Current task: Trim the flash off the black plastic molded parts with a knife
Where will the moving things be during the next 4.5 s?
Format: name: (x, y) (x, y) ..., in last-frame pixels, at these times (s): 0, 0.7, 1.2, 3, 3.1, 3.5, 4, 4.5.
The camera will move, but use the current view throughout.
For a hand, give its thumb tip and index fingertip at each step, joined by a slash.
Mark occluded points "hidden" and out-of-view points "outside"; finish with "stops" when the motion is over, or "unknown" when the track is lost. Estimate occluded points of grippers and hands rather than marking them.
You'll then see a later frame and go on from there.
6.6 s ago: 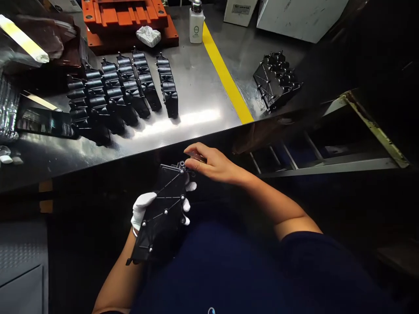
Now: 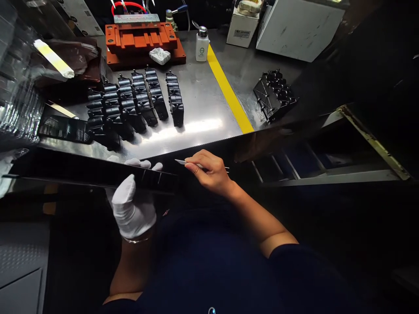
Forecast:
black plastic molded part: (98, 173) (158, 170) (170, 183) (181, 203) (182, 203) (179, 178) (183, 186) (183, 187)
slim metal trimming knife: (198, 166) (200, 181) (197, 156) (217, 165) (218, 165) (210, 167) (223, 169) (219, 175)
left hand: (135, 172)/(128, 156) (158, 162)/(159, 162) (176, 178)/(175, 167) unknown
right hand: (187, 164)/(182, 166) (187, 192)/(186, 191) (188, 156)/(188, 156) (190, 163)/(194, 171) (190, 166)/(198, 174) (195, 178)/(200, 169) (197, 199)/(215, 182) (199, 197)/(214, 185)

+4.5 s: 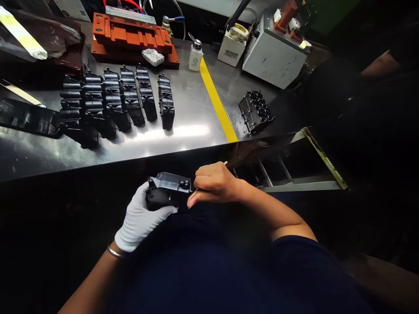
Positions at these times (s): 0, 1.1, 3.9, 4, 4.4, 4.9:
black plastic molded part: (168, 191) hidden (155, 181) (142, 186) (150, 192) (161, 199)
slim metal trimming knife: (206, 181) (206, 192) (191, 179) (186, 182) (189, 177) (193, 172)
right hand: (186, 202)/(201, 190) (197, 213)/(216, 198) (171, 187)/(180, 179) (166, 188)/(173, 179) (183, 176)/(177, 176) (188, 172)/(186, 177)

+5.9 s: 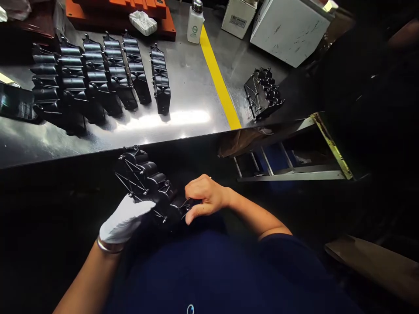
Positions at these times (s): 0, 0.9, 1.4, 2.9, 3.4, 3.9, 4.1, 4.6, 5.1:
black plastic molded part: (151, 186) (157, 195) (157, 171) hidden (83, 212) (82, 179) (95, 179) (128, 177) (159, 182)
slim metal trimming knife: (196, 192) (208, 171) (206, 164) hidden hidden (164, 162) (169, 158) (192, 170) (199, 163)
black smartphone: (18, 103) (18, 103) (18, 103) outside (3, 90) stops
left hand: (158, 198)/(160, 179) (154, 186)/(167, 187) (161, 191)/(154, 179) unknown
right hand: (187, 227)/(199, 204) (195, 181)/(193, 173) (185, 170)/(185, 156) (22, 115)/(25, 92) outside/(12, 120) (153, 164)/(154, 167) (162, 158)/(155, 156) (180, 174)/(179, 176) (191, 162)/(195, 168)

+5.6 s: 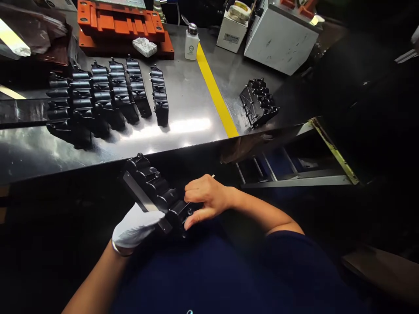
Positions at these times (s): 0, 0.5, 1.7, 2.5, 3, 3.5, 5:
black plastic molded part: (156, 195) (156, 192) (160, 192) (158, 189) (155, 193) (154, 192) (146, 194)
slim metal trimming knife: (200, 191) (201, 177) (211, 184) (185, 179) (191, 188) (191, 187) (198, 182)
left hand: (165, 213)/(166, 204) (164, 195)/(160, 186) (151, 196)/(155, 184) (153, 197)/(148, 186) (151, 198)/(149, 188) (152, 199)/(155, 181) (155, 204)/(152, 185)
right hand: (185, 232)/(197, 208) (178, 194)/(192, 189) (197, 174)/(191, 191) (184, 175)/(178, 185) (183, 189)/(180, 192) (184, 189)/(181, 193) (185, 179)/(184, 184)

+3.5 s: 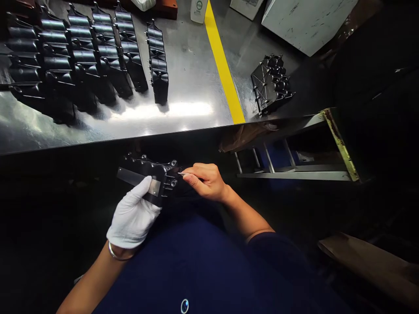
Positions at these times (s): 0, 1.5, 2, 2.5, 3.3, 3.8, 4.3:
black plastic molded part: (149, 178) (140, 180) (111, 180) (109, 181) (122, 178) (116, 179) (121, 176)
slim metal trimming knife: (191, 175) (199, 170) (190, 183) (190, 183) (197, 174) (201, 177) (202, 177)
left hand: (148, 185)/(151, 167) (151, 190)/(147, 171) (151, 184)/(144, 173) (152, 185)/(151, 177) (151, 180)/(151, 177) (152, 182)/(149, 177) (161, 192)/(158, 185)
right hand: (184, 177)/(179, 180) (185, 166)/(183, 171) (179, 185)/(181, 189) (178, 185)/(180, 189) (185, 173)/(181, 172) (178, 176)/(180, 180) (179, 185)/(188, 189)

